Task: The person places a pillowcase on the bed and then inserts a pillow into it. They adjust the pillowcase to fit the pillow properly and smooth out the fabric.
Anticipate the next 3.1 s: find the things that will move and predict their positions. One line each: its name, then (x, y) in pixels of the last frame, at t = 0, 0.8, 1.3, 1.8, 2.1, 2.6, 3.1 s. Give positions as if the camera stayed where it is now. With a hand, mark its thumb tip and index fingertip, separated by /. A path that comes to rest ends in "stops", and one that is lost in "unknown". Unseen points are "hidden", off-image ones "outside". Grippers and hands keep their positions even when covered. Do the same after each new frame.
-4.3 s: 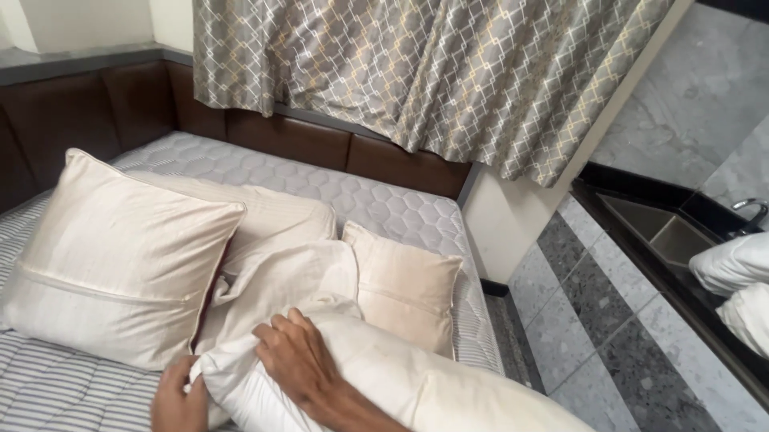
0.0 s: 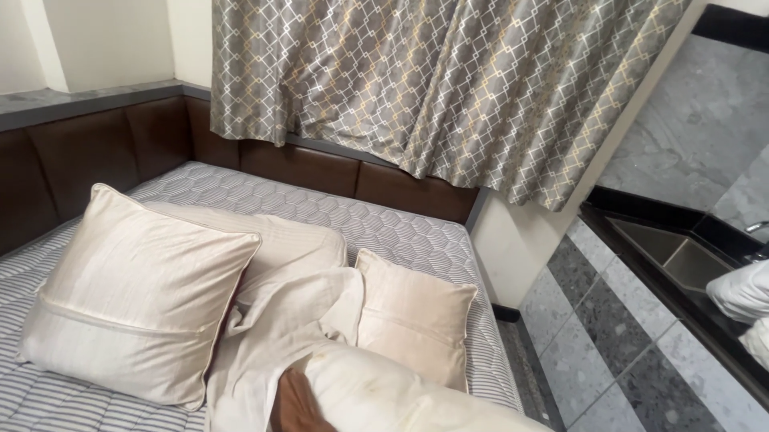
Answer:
cream striped pillowcase: hidden hidden (279, 350) (283, 331) (277, 345) (278, 354) (282, 350)
long off-white bare pillow: hidden (378, 403) outside outside outside outside outside

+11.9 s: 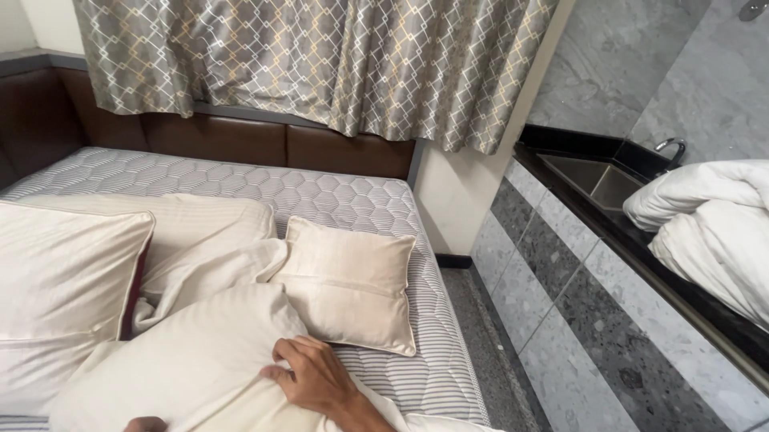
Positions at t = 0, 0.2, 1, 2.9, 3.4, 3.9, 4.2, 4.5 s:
cream striped pillowcase: (192, 342) (189, 345) (188, 357) (182, 344) (151, 330) (173, 346) (159, 344) (156, 336)
long off-white bare pillow: (282, 414) (266, 421) outside (273, 404) (241, 408) (256, 416) (244, 414) (241, 408)
right hand: (268, 367)/(280, 361) (257, 396)/(283, 369) (306, 362)/(294, 351) outside outside outside outside outside

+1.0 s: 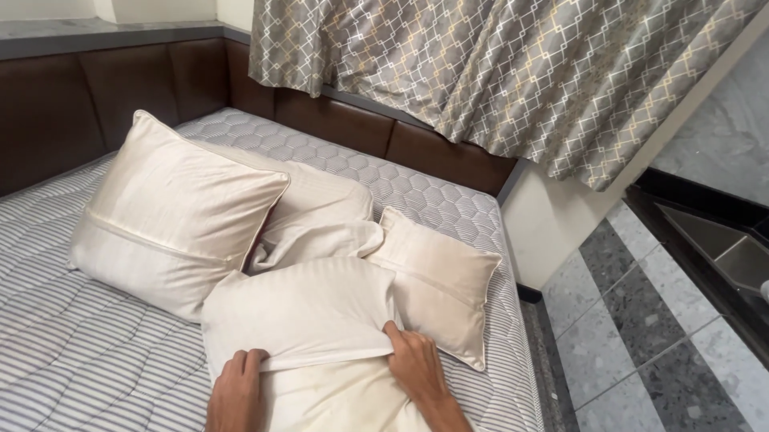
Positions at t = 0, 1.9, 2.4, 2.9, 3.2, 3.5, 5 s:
cream striped pillowcase: (303, 307) (305, 295) (295, 276) (295, 294) (288, 290) (290, 282) (269, 277)
long off-white bare pillow: (330, 396) (368, 372) (352, 366) (349, 378) (342, 372) (344, 366) (285, 375)
left hand: (255, 375)/(262, 357) (276, 377)/(241, 364) (239, 365)/(197, 341) (250, 378)/(181, 395) (250, 379)/(190, 369) (257, 363)/(195, 345) (255, 333)/(241, 316)
right hand: (398, 344)/(390, 331) (279, 373)/(268, 358) (252, 354)/(246, 348) (263, 370)/(246, 360) (250, 371)/(233, 353) (233, 368)/(225, 358) (303, 315)/(295, 301)

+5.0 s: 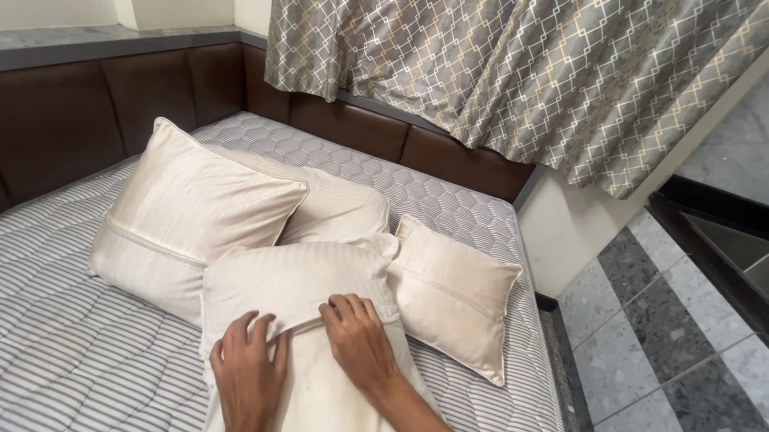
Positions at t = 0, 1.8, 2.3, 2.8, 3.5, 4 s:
cream striped pillowcase: (298, 283) (303, 282) (310, 302) (311, 308) (309, 301) (315, 303)
long off-white bare pillow: (315, 382) (305, 363) (298, 376) (290, 392) (342, 387) (344, 381)
left hand: (284, 338)/(271, 321) (371, 377)/(364, 352) unknown
right hand: (333, 321)/(325, 308) (400, 321)/(397, 311) (411, 382)/(408, 374) (393, 378)/(393, 363) (264, 366)/(256, 354) (256, 361)/(252, 356)

